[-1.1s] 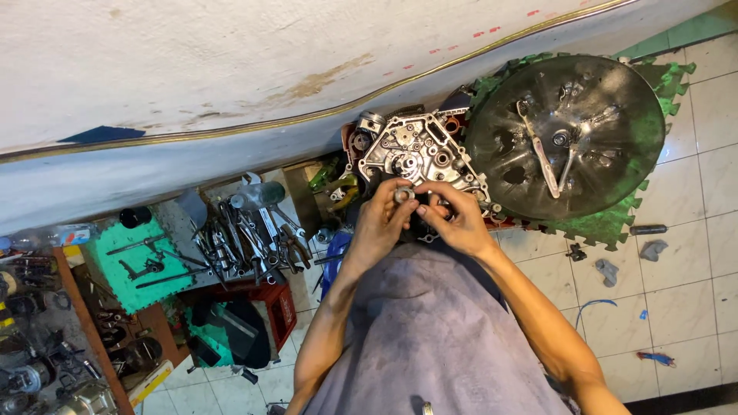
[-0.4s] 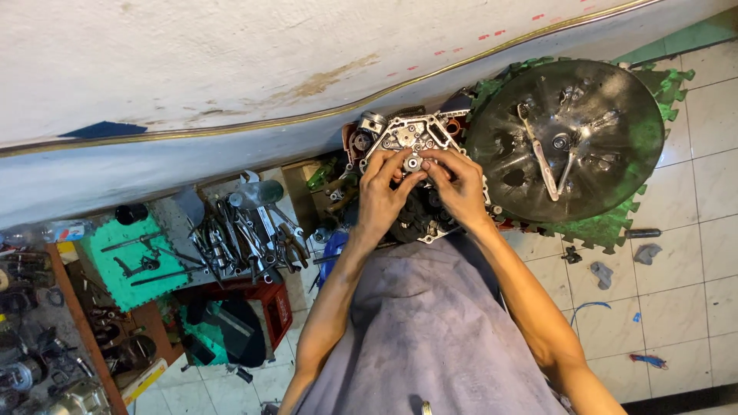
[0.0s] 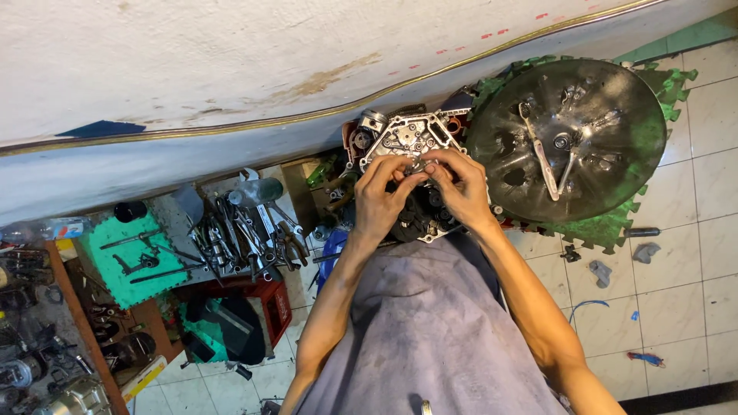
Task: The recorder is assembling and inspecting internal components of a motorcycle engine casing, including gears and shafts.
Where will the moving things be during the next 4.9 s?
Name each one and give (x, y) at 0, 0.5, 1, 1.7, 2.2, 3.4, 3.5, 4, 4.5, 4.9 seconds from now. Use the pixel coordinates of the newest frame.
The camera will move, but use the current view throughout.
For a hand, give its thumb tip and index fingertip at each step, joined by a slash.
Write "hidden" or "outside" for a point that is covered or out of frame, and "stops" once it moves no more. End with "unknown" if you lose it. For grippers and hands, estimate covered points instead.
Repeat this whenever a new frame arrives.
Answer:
left hand: (419, 177)/(409, 160) (404, 167)/(406, 156) (405, 169)/(402, 157) (415, 174)/(404, 146) (413, 174)/(403, 146) (415, 175)/(403, 146) (416, 175)/(403, 146) (413, 174)/(401, 145) (415, 174)/(399, 156) (414, 177)/(398, 136)
right hand: (427, 165)/(425, 157) (422, 161)/(421, 167) (419, 161)/(416, 154) (419, 164)/(417, 155) (412, 175)/(413, 150) (416, 182)/(416, 154) (422, 181)/(421, 160) (418, 174)/(416, 152) (418, 159)/(411, 150) (419, 173)/(419, 150)

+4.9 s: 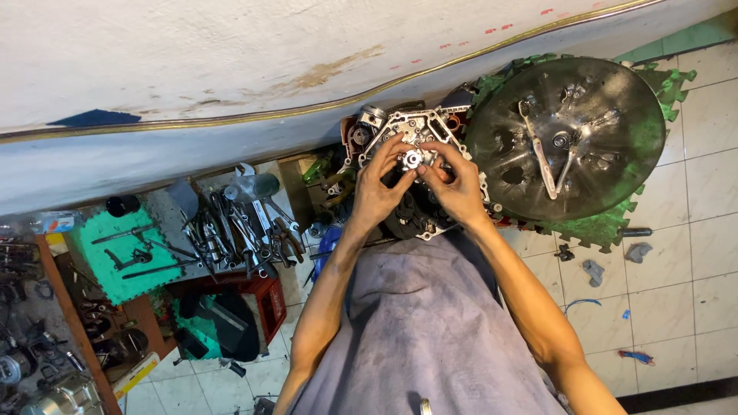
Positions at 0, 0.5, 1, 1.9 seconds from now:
left hand: (416, 174)/(401, 133) (405, 172)/(405, 148) stops
right hand: (420, 171)/(421, 148) (401, 169)/(421, 151) (418, 181)/(408, 150) (435, 155)/(405, 145)

